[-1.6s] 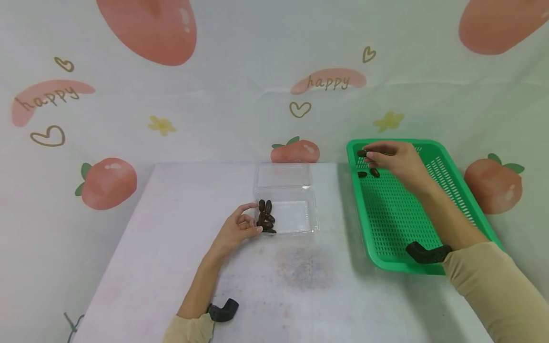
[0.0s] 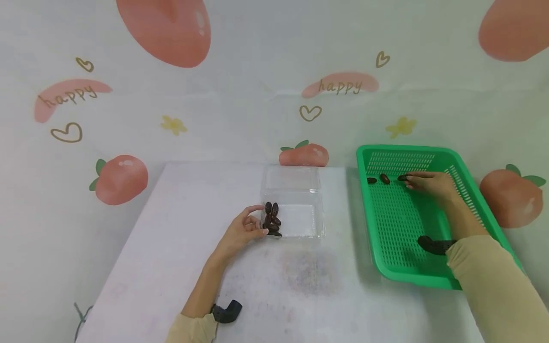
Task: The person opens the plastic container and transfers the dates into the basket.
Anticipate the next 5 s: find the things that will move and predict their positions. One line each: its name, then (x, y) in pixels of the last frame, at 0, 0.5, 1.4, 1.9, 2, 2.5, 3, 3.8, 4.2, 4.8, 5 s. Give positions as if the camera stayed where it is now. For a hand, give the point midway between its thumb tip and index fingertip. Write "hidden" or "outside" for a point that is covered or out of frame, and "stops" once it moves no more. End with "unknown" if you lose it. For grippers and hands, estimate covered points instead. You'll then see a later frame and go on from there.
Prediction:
right hand: (408, 176) (404, 179) (407, 162) (384, 161) (378, 162) (346, 168) (319, 179) (286, 197) (276, 205) (276, 215) (274, 218)

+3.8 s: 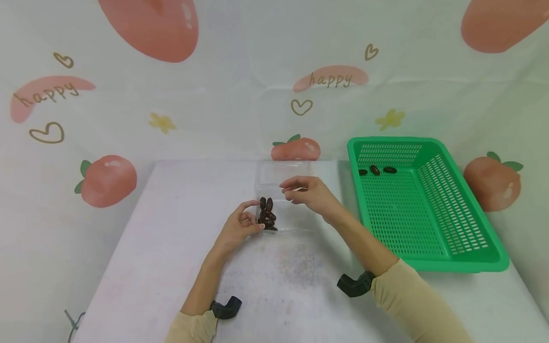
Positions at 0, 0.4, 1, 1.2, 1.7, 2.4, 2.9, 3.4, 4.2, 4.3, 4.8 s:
dark brown date: (272, 216) (272, 216) (272, 216) (272, 216) (272, 215) (270, 215) (270, 206) (279, 194) (330, 169) (337, 167) (363, 162)
right hand: (281, 191) (271, 200) (271, 210) (269, 213) (269, 219) (265, 217) (269, 206) (278, 196) (331, 170) (338, 166) (364, 162)

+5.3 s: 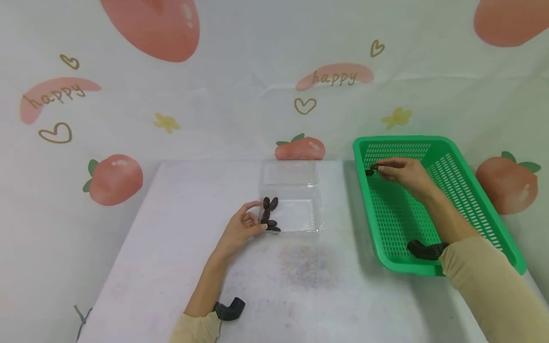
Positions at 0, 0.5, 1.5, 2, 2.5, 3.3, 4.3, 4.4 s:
dark brown date: (376, 167) (375, 174) (371, 181) stops
right hand: (378, 168) (376, 174) (378, 172) (376, 159) (362, 156) (319, 170) (279, 190) (277, 194)

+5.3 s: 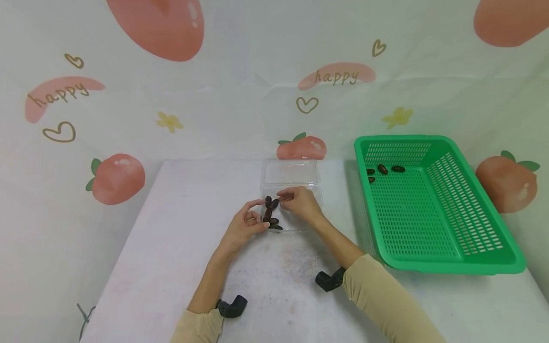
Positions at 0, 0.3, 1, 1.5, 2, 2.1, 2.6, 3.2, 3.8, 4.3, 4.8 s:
dark brown date: (274, 205) (274, 206) (277, 209) (280, 202) (295, 194) (301, 192) (328, 179) (365, 168) (384, 166) (386, 170) (385, 178)
right hand: (277, 201) (274, 206) (273, 211) (276, 205) (290, 195) (296, 193) (325, 179) (364, 165) (388, 164) (393, 170) (391, 176)

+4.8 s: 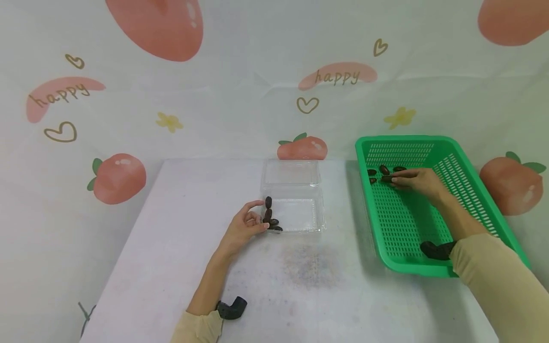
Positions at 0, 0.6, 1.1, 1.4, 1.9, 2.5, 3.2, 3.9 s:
right hand: (393, 177) (393, 178) (395, 168) (390, 163) (377, 164) (337, 181) (296, 202) (273, 213)

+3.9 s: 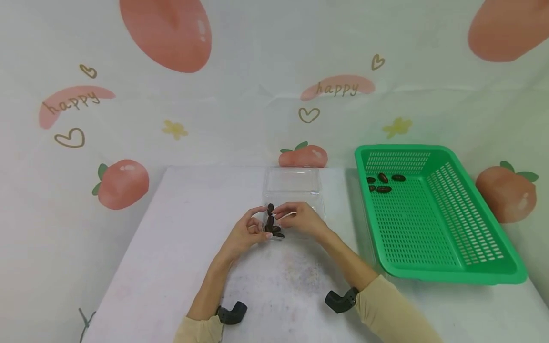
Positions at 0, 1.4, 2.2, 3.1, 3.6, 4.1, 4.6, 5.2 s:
dark brown date: (271, 220) (271, 223) (295, 203) (355, 180) (382, 170) (399, 174) (407, 180) (401, 186)
right hand: (275, 219) (267, 226) (292, 205) (350, 181) (380, 170) (397, 174) (402, 180) (399, 186)

